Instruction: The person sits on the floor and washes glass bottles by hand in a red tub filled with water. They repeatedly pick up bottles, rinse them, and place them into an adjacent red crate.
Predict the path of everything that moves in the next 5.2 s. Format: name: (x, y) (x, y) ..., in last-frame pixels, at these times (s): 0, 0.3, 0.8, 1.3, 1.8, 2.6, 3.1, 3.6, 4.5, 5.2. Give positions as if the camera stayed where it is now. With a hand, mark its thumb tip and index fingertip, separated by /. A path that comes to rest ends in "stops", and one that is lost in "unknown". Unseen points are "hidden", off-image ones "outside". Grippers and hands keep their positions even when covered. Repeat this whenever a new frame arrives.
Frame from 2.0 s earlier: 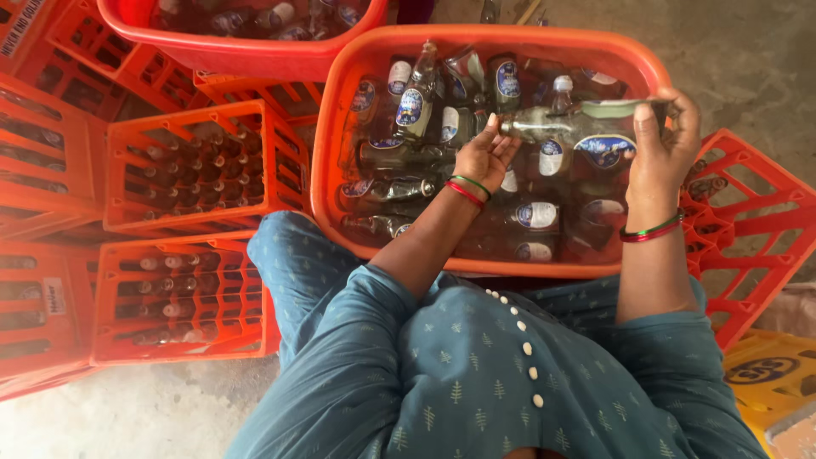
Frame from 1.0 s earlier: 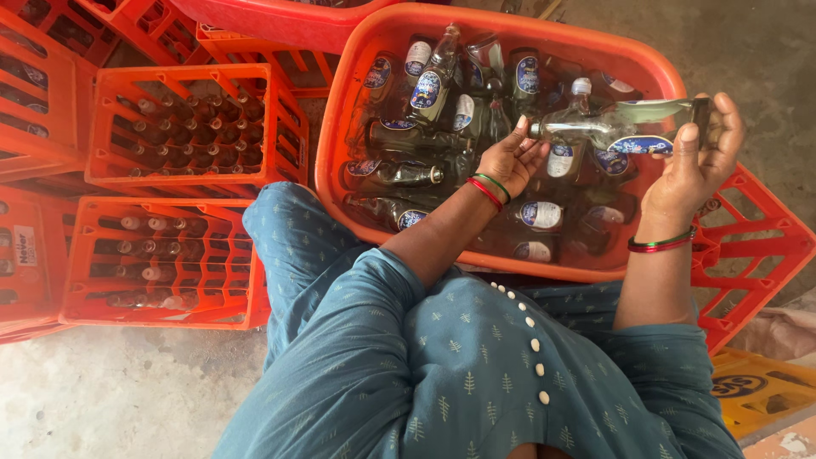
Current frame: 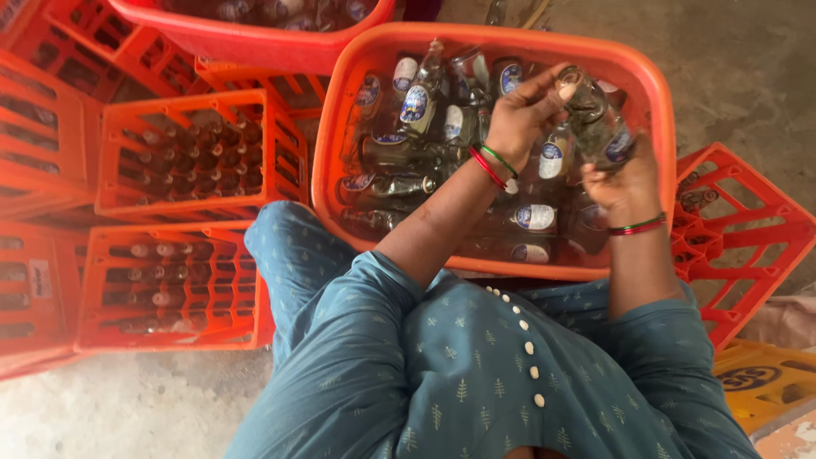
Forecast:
clear glass bottle with blue label: (593, 117) (568, 121) (574, 120) (579, 122) (587, 124) (594, 128) (590, 138) (555, 157) (557, 172) (571, 175)
left hand: (559, 92)/(560, 68) (492, 98)/(505, 92) (491, 123)/(499, 121) (495, 126)/(504, 121) (500, 131)/(509, 127) (504, 136)/(511, 126) (504, 133)/(510, 148) (494, 138)/(498, 144) (501, 155)/(501, 160) (536, 138)/(518, 144)
right hand: (639, 124)/(607, 117) (627, 122)/(631, 120) (619, 128)/(649, 96) (627, 124)/(658, 93) (635, 122)/(668, 88) (637, 118)/(672, 87) (662, 111)/(644, 125) (601, 152)/(599, 150) (597, 170)/(596, 162) (605, 181)/(603, 192)

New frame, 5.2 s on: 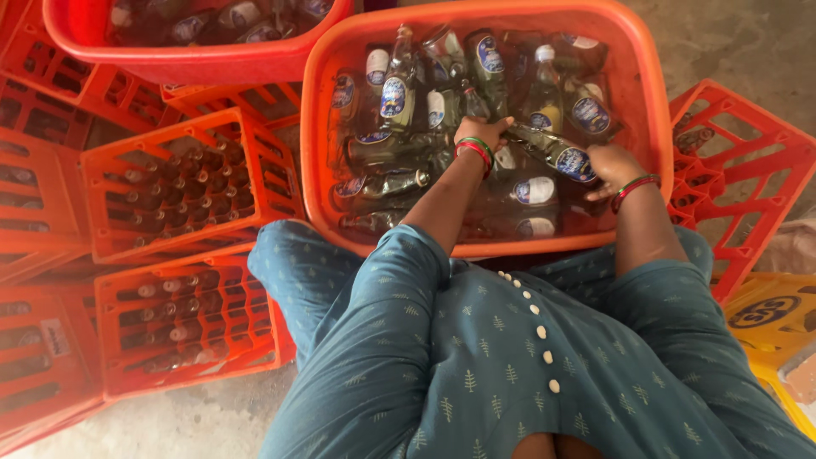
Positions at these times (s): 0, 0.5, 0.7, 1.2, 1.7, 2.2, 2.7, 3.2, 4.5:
clear glass bottle with blue label: (552, 150) (550, 147) (547, 136) (564, 104) (571, 119) (582, 114) (580, 110) (578, 102) (555, 112)
left hand: (510, 119)/(493, 128) (505, 110)/(499, 121) (512, 95)/(504, 107) (548, 72)/(524, 43) (485, 117)/(476, 109) (490, 134)/(483, 123) (493, 139)/(484, 126) (492, 146)/(487, 120) (558, 40)/(553, 36)
right hand: (589, 151)/(589, 161) (585, 146)/(585, 150) (582, 145)/(580, 140) (607, 102)/(605, 97) (626, 97)/(634, 85) (639, 84)/(650, 62) (642, 76)/(655, 49) (635, 89)/(661, 41) (584, 115)/(538, 166)

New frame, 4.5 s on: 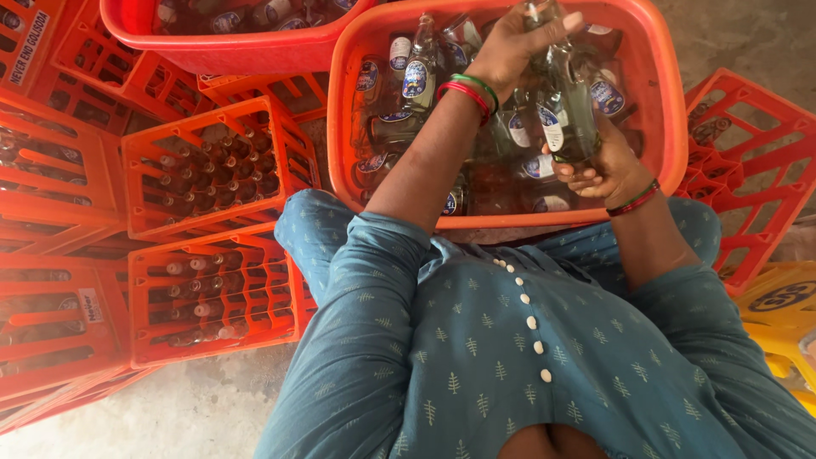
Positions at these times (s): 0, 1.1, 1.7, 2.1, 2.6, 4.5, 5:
clear glass bottle with blue label: (565, 96) (522, 90) (517, 91) (506, 113) (530, 90) hidden (712, 199)
left hand: (567, 21)/(563, 19) (527, 30)/(512, 24) (508, 40)/(497, 31) (511, 76)/(502, 59) (493, 67)/(484, 57) (731, 73)/(701, 76) (523, 136)/(521, 123)
right hand: (595, 100)/(549, 151) (518, 96)/(514, 72) (555, 119)/(561, 101) (578, 69)/(571, 76) (574, 92)/(580, 79) (690, 91)/(718, 96) (694, 196)/(733, 187)

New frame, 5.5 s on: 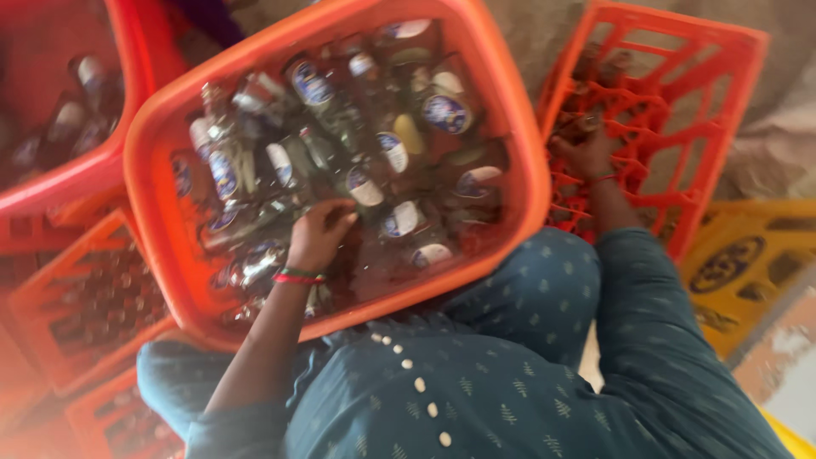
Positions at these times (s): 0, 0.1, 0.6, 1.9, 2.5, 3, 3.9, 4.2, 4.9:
clear glass bottle with blue and white label: (389, 226) (389, 226) (389, 226) (390, 209) (354, 173) (388, 181) (325, 179) (316, 186) (340, 168)
left hand: (352, 219)/(350, 205) (354, 219)/(351, 205) (336, 228)/(331, 215) (347, 207)/(330, 194) (306, 158)/(296, 153) (311, 188)/(316, 184) (268, 184)/(273, 177) (257, 186)/(267, 186) (279, 181)/(285, 163)
right hand: (552, 138)/(571, 120) (549, 144)/(567, 120) (548, 144)/(558, 118) (423, 229)/(410, 187) (404, 149)/(406, 141) (408, 140)/(408, 143) (382, 131)/(382, 139) (383, 132)/(383, 139) (403, 131)/(395, 120)

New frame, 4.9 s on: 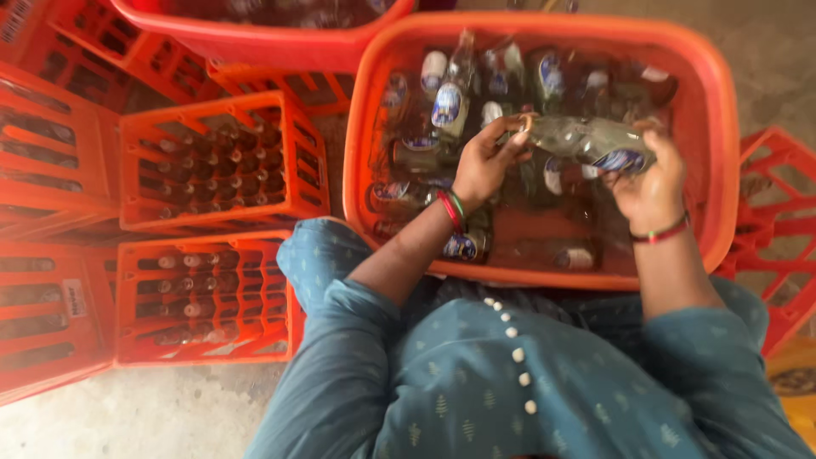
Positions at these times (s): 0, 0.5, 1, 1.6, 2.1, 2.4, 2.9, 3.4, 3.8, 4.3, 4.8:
clear glass bottle with blue and white label: (590, 142) (569, 144) (568, 149) (594, 139) (604, 140) (602, 140) (602, 141) (598, 139) (594, 132) (599, 129) (610, 129)
left hand: (519, 131)/(528, 120) (522, 108)/(514, 117) (514, 110)/(487, 116) (506, 116)/(507, 132) (516, 126)/(518, 144) (516, 127)/(516, 147) (516, 129)/(514, 148) (512, 131)/(518, 146) (505, 116)/(515, 128) (515, 111)/(514, 133) (513, 129)/(519, 133)
right hand: (644, 140)/(635, 130) (630, 131)/(590, 144) (612, 136)/(582, 137) (656, 119)/(647, 123) (674, 111)/(663, 127) (672, 111)/(665, 129) (671, 112)/(659, 131) (657, 118)/(648, 128) (673, 108)/(643, 127) (686, 106)/(640, 130) (682, 127)/(681, 94)

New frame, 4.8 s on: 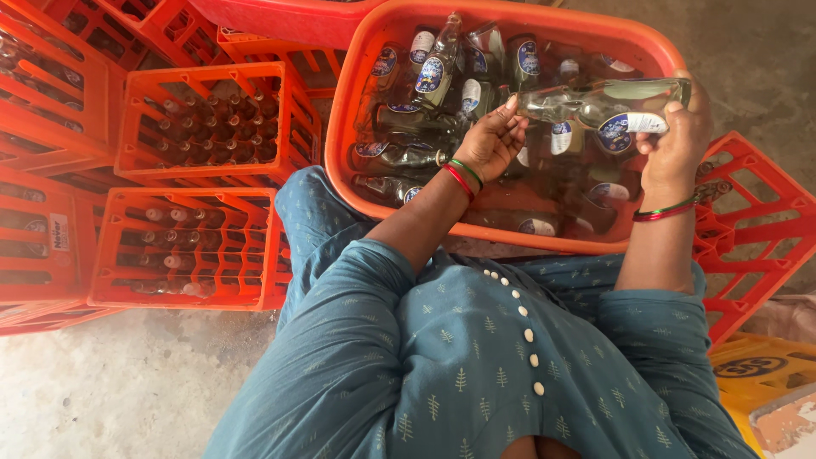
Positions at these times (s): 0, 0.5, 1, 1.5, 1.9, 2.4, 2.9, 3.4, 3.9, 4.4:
clear glass bottle with blue and white label: (606, 106) (592, 120) (567, 170) (556, 189) (557, 184) (587, 150) (603, 130) (602, 124) (596, 120) (626, 132)
left hand: (511, 101)/(516, 107) (505, 128)/(507, 130) (510, 157)/(509, 156) (512, 169)/(509, 172) (510, 151)/(511, 157) (510, 132)/(517, 134) (514, 131)/(524, 134) (514, 134)/(526, 136) (508, 108)/(518, 100) (635, 94)/(636, 60)
right hand: (675, 106)/(676, 75) (644, 125)/(659, 80) (589, 190)/(603, 157) (574, 217)/(583, 186) (576, 212)/(587, 182) (619, 166)/(639, 130) (628, 140)/(655, 108) (609, 140)/(639, 96) (605, 160)/(665, 93) (601, 176)/(639, 122)

